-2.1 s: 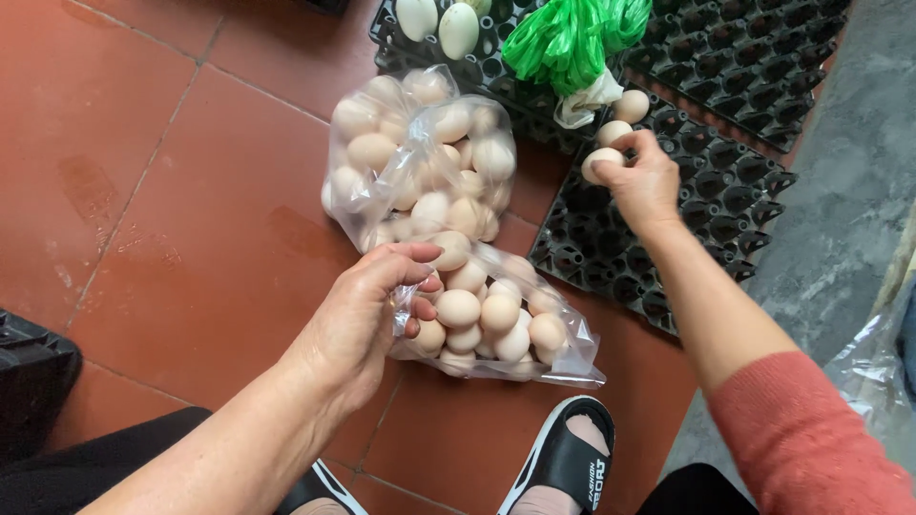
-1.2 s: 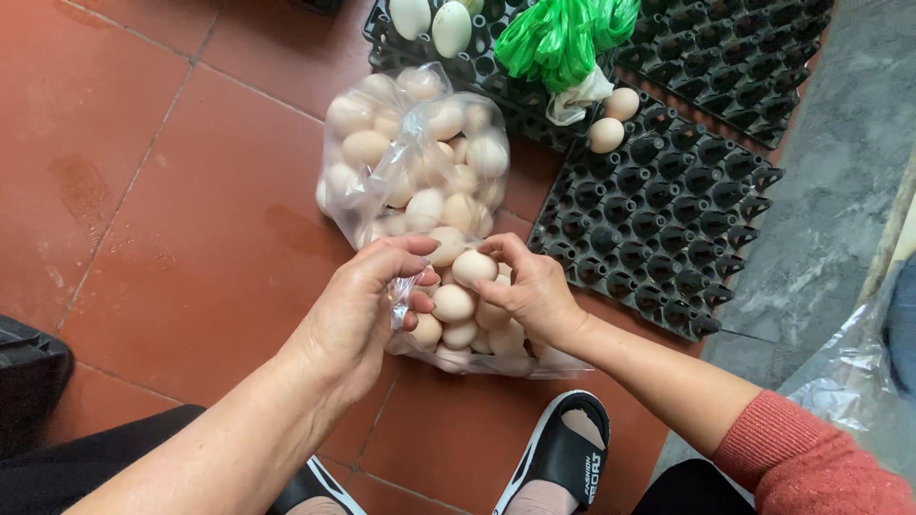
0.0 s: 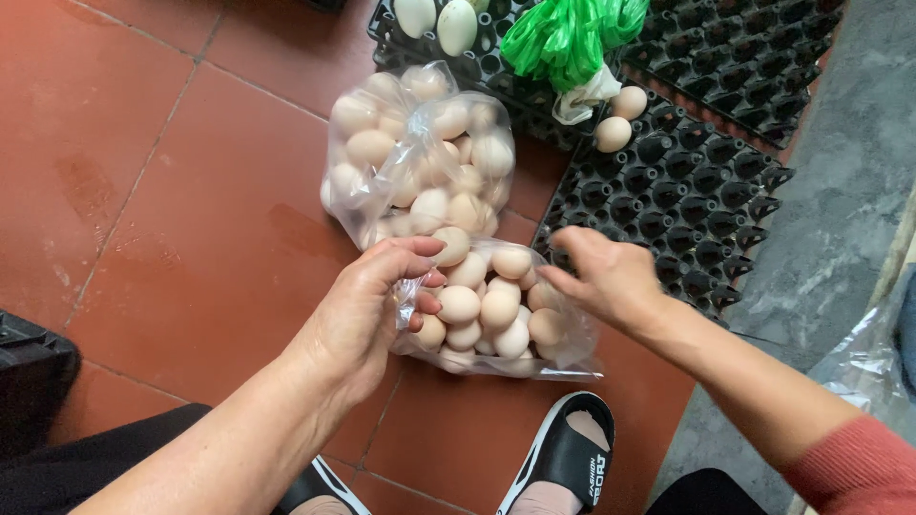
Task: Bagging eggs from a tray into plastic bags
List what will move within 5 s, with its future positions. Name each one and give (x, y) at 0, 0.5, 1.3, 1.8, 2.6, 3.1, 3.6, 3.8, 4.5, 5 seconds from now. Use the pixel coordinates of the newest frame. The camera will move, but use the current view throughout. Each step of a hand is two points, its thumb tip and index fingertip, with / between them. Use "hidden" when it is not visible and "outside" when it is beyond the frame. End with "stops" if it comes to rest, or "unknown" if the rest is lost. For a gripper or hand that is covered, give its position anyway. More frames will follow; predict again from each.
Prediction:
pale egg: (613, 133) (613, 133) (613, 133) (613, 133) (620, 137) (502, 298) hidden hidden hidden hidden
clear plastic bag of eggs: (491, 310) (497, 313) (502, 317) (492, 305) (491, 297) (486, 309) (491, 306) (492, 305) (495, 284) (494, 282)
left hand: (430, 261)/(439, 241) (432, 262)/(440, 242) (419, 275)/(440, 258) (421, 278)/(443, 261) (426, 272)/(448, 256) (413, 274)/(433, 258) (420, 275)/(437, 261) (418, 276)/(439, 259) (413, 273)/(434, 256) (413, 267)/(433, 252)
right hand: (546, 271)/(558, 241) (593, 344)/(597, 350) (639, 338)/(640, 347) (643, 176)/(650, 165) (644, 143)/(638, 107) (519, 314)/(497, 286) (551, 317)/(537, 285) (534, 314)/(547, 298) (645, 115)/(644, 66) (634, 101)/(660, 69)

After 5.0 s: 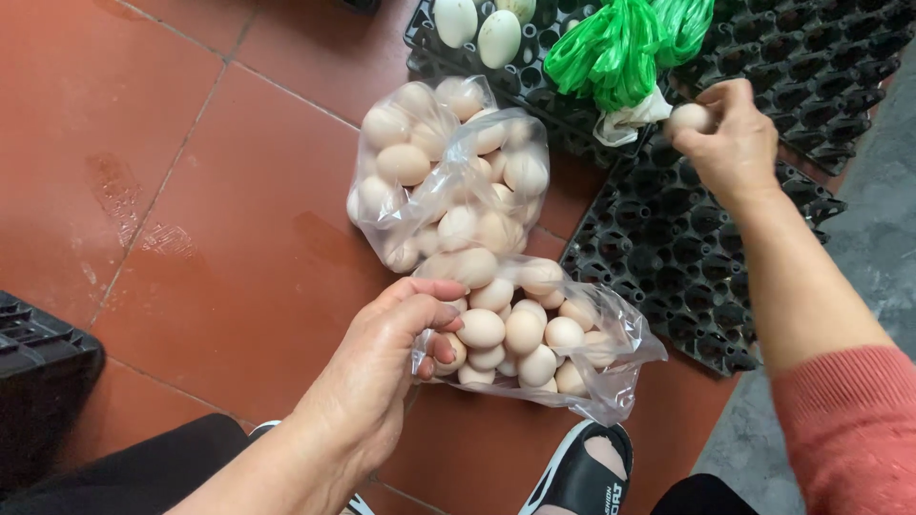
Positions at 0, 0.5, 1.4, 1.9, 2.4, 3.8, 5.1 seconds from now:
pale egg: (688, 122) (538, 346) (519, 401) (508, 429) (508, 429) hidden hidden
clear plastic bag of eggs: (528, 333) (525, 359) (526, 362) (522, 360) (521, 356) (509, 362) (505, 363)
left hand: (444, 313)/(464, 292) (443, 317)/(463, 296) (443, 321)/(464, 303) (460, 322)/(465, 296) (465, 324)/(466, 298) (509, 302)/(528, 320) (502, 318)/(526, 341)
right hand: (678, 131)/(709, 99) (554, 360)/(529, 315) (501, 414)/(502, 407) (654, 365)/(613, 343) (592, 362)/(587, 348) (669, 292)/(668, 256) (733, 360)/(732, 354)

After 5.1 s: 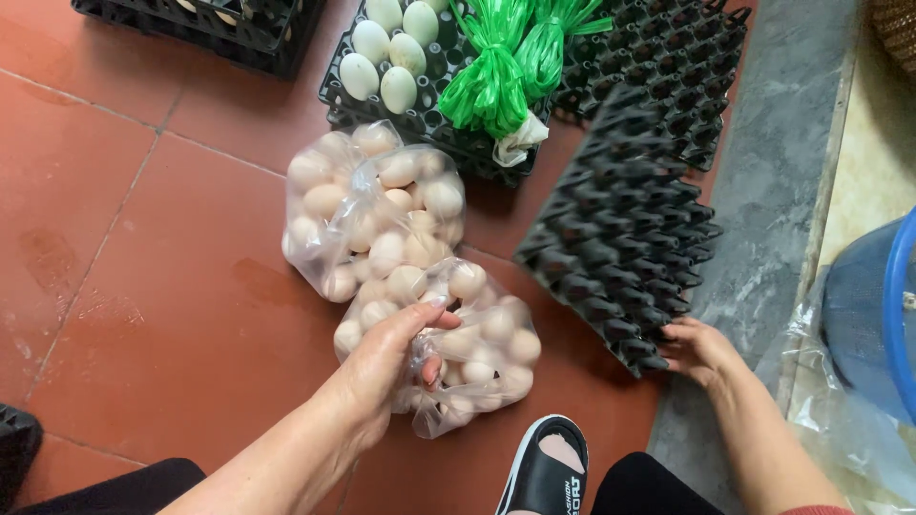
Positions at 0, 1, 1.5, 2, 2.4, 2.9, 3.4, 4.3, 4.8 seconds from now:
clear plastic bag of eggs: (441, 343) (442, 326) (439, 313) (444, 311) (447, 314) (435, 318) (429, 330) (428, 329) (435, 343)
black plastic egg tray: (618, 229) (703, 41) (657, 43) (649, 43) stops
left hand: (429, 302)/(459, 324) (432, 311)/(466, 333) (428, 303)/(464, 327) (437, 300)/(467, 321) (441, 300)/(474, 322) (447, 312)/(464, 334) (464, 339)/(475, 340) (482, 424)/(487, 435) (518, 459)/(511, 473)
right hand: (666, 328)/(665, 323) (651, 123)/(632, 133) (636, 90)/(617, 107) (628, 112)/(621, 119) (600, 174)/(596, 172) (513, 296)/(452, 289) (483, 310)/(430, 291) (475, 338)/(439, 345) (521, 353)/(484, 359)

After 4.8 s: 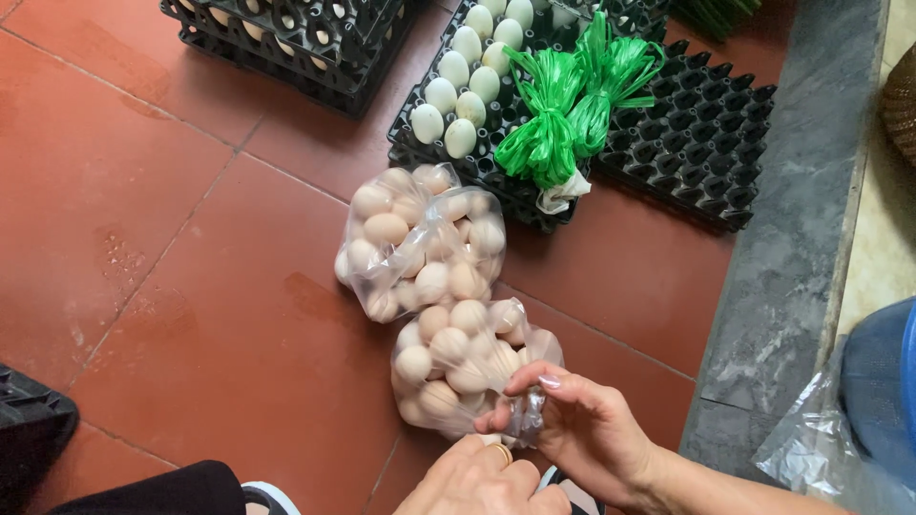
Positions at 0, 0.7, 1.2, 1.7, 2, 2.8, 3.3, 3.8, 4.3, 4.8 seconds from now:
clear plastic bag of eggs: (471, 368) (496, 386) (587, 369) (648, 300) (659, 265) (637, 202) (629, 203) (626, 206) (625, 205) (639, 203)
left hand: (543, 492)/(535, 506) (536, 514)/(528, 512) (526, 514)/(517, 508) (508, 508)/(500, 504) (513, 501)/(502, 503) (516, 471)/(506, 490) (515, 473)/(500, 485) (507, 479)/(497, 476) (508, 477)/(498, 475) (510, 478)/(501, 482)
right hand: (553, 385)/(517, 388) (622, 393)/(583, 400) (726, 358)/(678, 364) (784, 257)/(750, 262) (799, 201)/(774, 208) (776, 115)/(757, 126) (756, 135)/(742, 132) (716, 148)/(721, 144) (683, 165)/(686, 143) (726, 127)/(737, 164)

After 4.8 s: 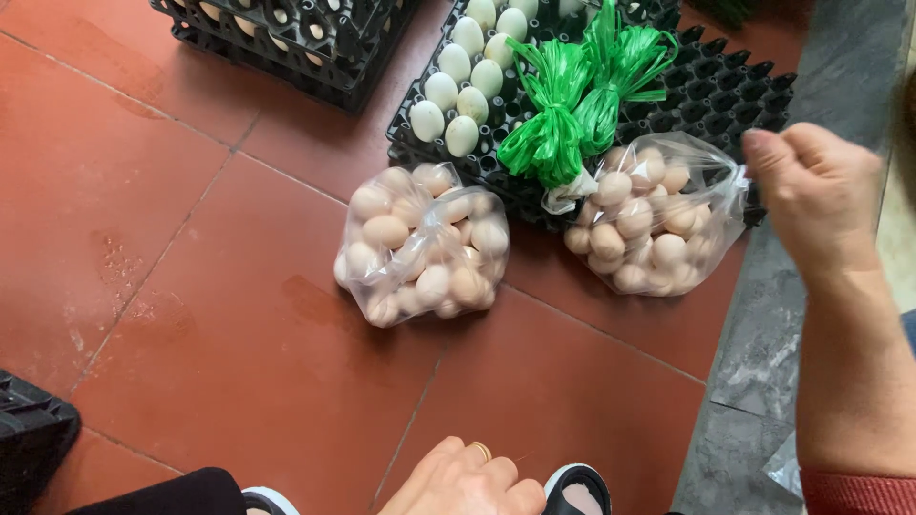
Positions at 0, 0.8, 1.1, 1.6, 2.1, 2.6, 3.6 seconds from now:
left hand: (515, 508)/(506, 512) (540, 507)/(539, 513) (542, 509)/(546, 512) outside/(557, 508) (544, 500)/(543, 513) (540, 489)/(539, 512) (529, 474)/(543, 500)
right hand: (754, 131)/(765, 172) (598, 232)/(581, 226) (564, 254)/(564, 260) (541, 251)/(549, 275) (538, 251)/(521, 236) (527, 248)/(514, 239) (518, 239)/(511, 209)

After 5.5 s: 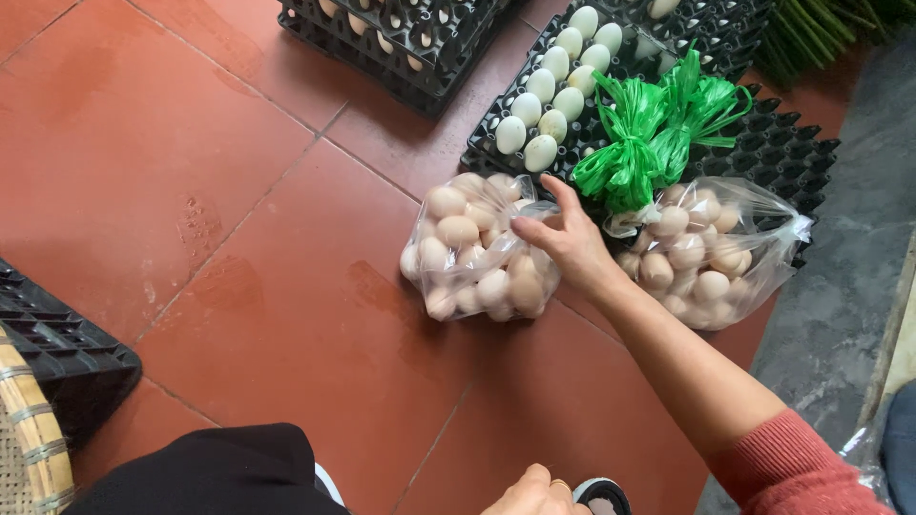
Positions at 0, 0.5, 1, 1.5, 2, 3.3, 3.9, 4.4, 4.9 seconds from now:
clear plastic bag of eggs: (481, 249) (481, 250) (487, 253) (497, 269) (539, 330) (627, 365) (630, 377) (621, 375) (618, 373)
right hand: (507, 223)/(538, 176) (500, 216)/(505, 177) (533, 213)/(531, 197) (564, 240)/(560, 226) (624, 323)/(618, 309) (775, 366)/(761, 352) (789, 389)/(777, 376) (768, 379)/(755, 368) (754, 372)/(743, 360)

